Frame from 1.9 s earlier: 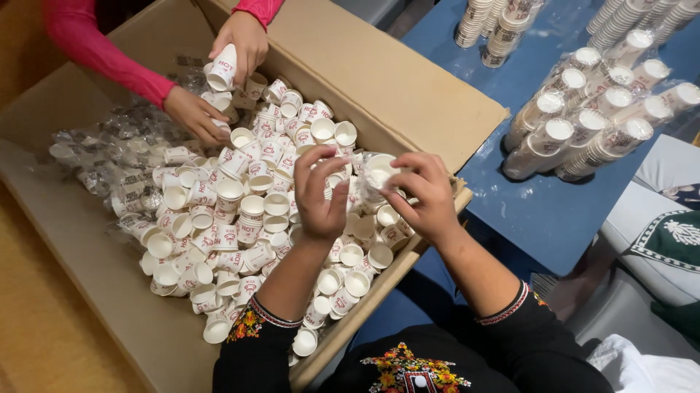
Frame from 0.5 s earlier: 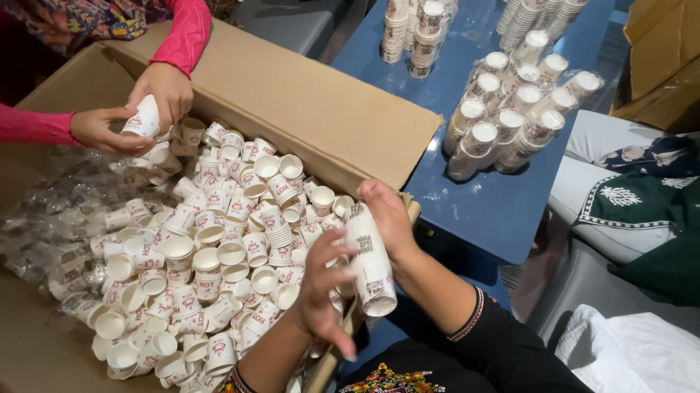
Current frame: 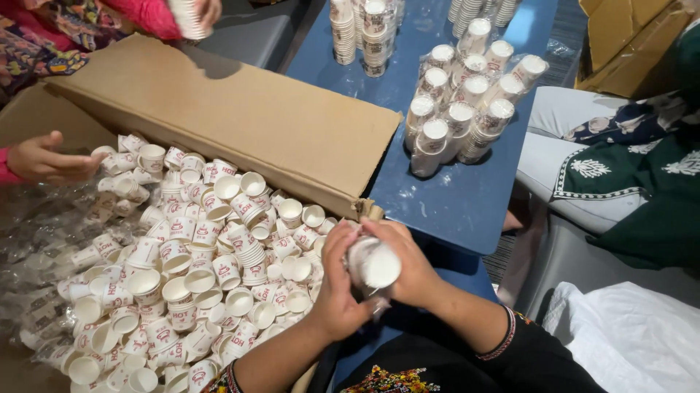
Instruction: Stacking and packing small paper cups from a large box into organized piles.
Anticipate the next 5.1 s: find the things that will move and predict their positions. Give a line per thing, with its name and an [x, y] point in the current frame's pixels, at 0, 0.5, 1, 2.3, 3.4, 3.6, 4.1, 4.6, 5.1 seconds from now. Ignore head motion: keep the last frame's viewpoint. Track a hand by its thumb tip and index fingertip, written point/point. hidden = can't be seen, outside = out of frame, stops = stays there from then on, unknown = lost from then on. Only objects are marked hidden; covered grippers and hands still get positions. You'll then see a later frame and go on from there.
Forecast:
plastic-wrapped stack of paper cups: [372, 267] [516, 124] [509, 100] [533, 87] stops
stack of nested white paper cups: hidden hidden hidden [320, 197] [303, 233] [308, 218] [311, 220] [291, 230] [302, 220]
left hand: [380, 288]/[348, 238] [395, 309]/[395, 280] [395, 310]/[396, 283] [282, 258]/[259, 233] [308, 240]/[308, 237] [301, 239]/[300, 234] [287, 239]/[284, 237] [287, 239]/[286, 237] [317, 264]/[304, 247]
right hand: [360, 290]/[362, 226] [490, 143]/[526, 119] [476, 127]/[519, 96] [317, 211]/[315, 174] [311, 250]/[288, 219] [312, 233]/[307, 208] [316, 233]/[303, 187] [313, 257]/[288, 206] [309, 239]/[297, 207]

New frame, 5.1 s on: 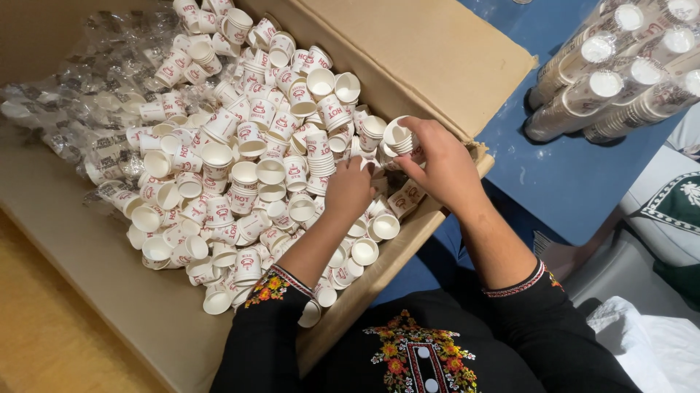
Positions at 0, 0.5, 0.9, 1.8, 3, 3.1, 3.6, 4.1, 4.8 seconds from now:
stack of nested white paper cups: [401, 138] [406, 133] [386, 162] [411, 141] [410, 146] [411, 146] [387, 166] [442, 124] [387, 166]
left hand: [377, 193]/[371, 171] [361, 166]/[362, 140] [377, 171]/[361, 132] [371, 151]/[374, 136] [378, 222]/[372, 214] [380, 213]/[375, 206] [342, 155]/[341, 145] [385, 164]/[389, 157] [335, 144]/[335, 142]
right hand: [399, 161]/[403, 120] [400, 157]/[414, 110] [390, 191]/[384, 131] [399, 162]/[417, 111] [399, 171]/[412, 119] [399, 173]/[411, 117] [406, 183]/[392, 122] [415, 147]/[462, 95] [395, 198]/[382, 137]

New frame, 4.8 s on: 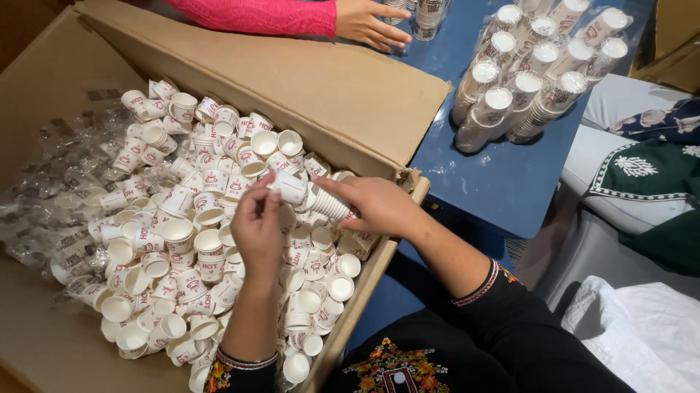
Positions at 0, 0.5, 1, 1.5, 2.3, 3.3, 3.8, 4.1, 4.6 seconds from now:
stack of nested white paper cups: [327, 202] [366, 150] [361, 156] [331, 203] [336, 178] [335, 185] [331, 202] [324, 216] [337, 190]
left hand: [275, 193]/[276, 191] [334, 177]/[330, 165] [338, 203]/[320, 200] [322, 192]/[317, 177] [320, 205]/[303, 185] [330, 225]/[323, 219] [291, 192]/[281, 173] [293, 202]/[295, 182] [306, 200]/[309, 188]
right hand: [343, 229]/[314, 178] [351, 176]/[382, 119] [349, 183]/[374, 126] [342, 231]/[317, 174] [339, 211]/[333, 145] [340, 217]/[331, 154] [344, 230]/[315, 174] [348, 239]/[308, 192] [345, 219]/[331, 156]

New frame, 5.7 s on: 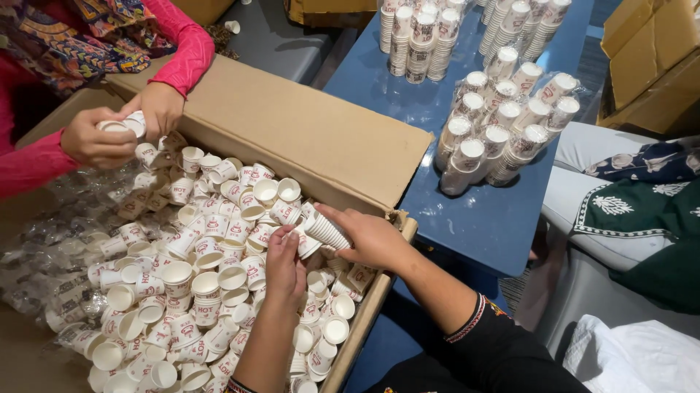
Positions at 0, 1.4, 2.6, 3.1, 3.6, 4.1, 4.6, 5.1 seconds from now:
stack of nested white paper cups: [327, 230] [334, 215] [326, 223] [317, 238] [327, 231] [329, 223] [331, 220] [326, 237]
left hand: [293, 234]/[291, 227] [280, 218]/[279, 218] [297, 214]/[294, 201] [281, 226]/[276, 218] [292, 224]/[291, 216] [306, 241]/[305, 212] [312, 233]/[281, 203] [284, 230]/[263, 206]
right hand: [341, 256]/[318, 202] [332, 245]/[334, 177] [333, 256]/[322, 191] [338, 269]/[311, 209] [341, 264]/[320, 200] [340, 258]/[323, 193] [338, 255]/[327, 189] [343, 268]/[314, 209]

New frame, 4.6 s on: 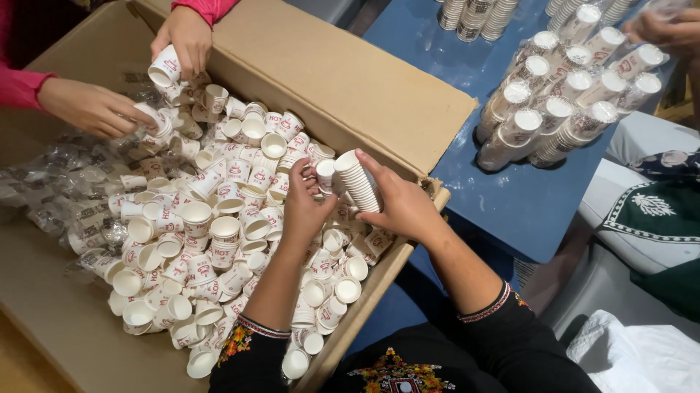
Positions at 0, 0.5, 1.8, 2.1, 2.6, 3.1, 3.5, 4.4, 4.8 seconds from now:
stack of nested white paper cups: [359, 183] [351, 201] [346, 217] [349, 215] [348, 211] [346, 209] [343, 217] [350, 193] [347, 197]
left hand: [335, 195]/[308, 159] [309, 186]/[291, 159] [324, 189]/[311, 183] [301, 184]/[282, 177] [289, 181]/[272, 176] [300, 186]/[279, 180] [326, 203]/[313, 184] [337, 269]/[322, 251] [95, 231]/[91, 231]
right hand: [360, 220]/[361, 151] [363, 235]/[343, 169] [360, 246]/[334, 191] [359, 244]/[335, 185] [360, 242]/[338, 180] [359, 241]/[346, 169] [370, 248]/[331, 189] [353, 229]/[344, 161] [348, 225]/[345, 159]

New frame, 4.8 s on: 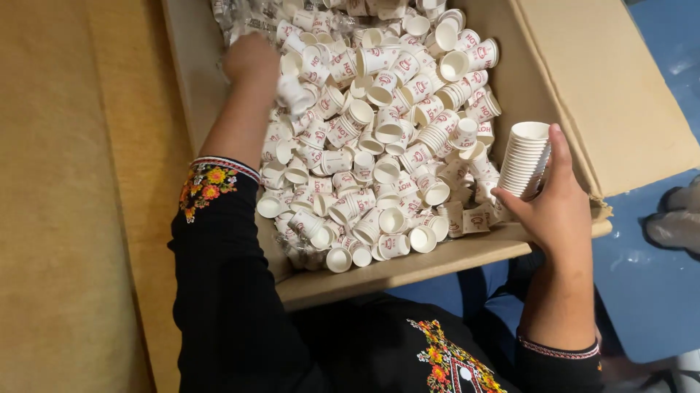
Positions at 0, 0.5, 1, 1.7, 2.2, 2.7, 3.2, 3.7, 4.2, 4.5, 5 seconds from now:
stack of nested white paper cups: [523, 166] [525, 168] [554, 158] [596, 160] [565, 161] [590, 159] [595, 159] [604, 159] [579, 171] [583, 168] [587, 168]
clear plastic sleeve: hidden [246, 76] [458, 64] [486, 148] [485, 166] [506, 158] [493, 196] [505, 221] [487, 219] [484, 210] [504, 209]
left hand: [266, 51]/[262, 49] [242, 63]/[237, 63] [465, 91]/[464, 37] [461, 102]/[466, 85] [472, 115]/[471, 97] [506, 197]/[500, 141] [502, 185]/[490, 175] [512, 194]/[511, 182] [492, 175]/[507, 174] [503, 168]/[512, 164] [516, 213]/[520, 139]
right hand: [496, 193]/[561, 127] [498, 195]/[565, 127] [512, 184]/[607, 130] [586, 179]/[666, 122] [553, 181]/[625, 121] [589, 170]/[660, 145] [591, 168]/[662, 145] [585, 168]/[680, 160] [540, 197]/[668, 160] [540, 190]/[670, 161] [540, 189]/[667, 163]

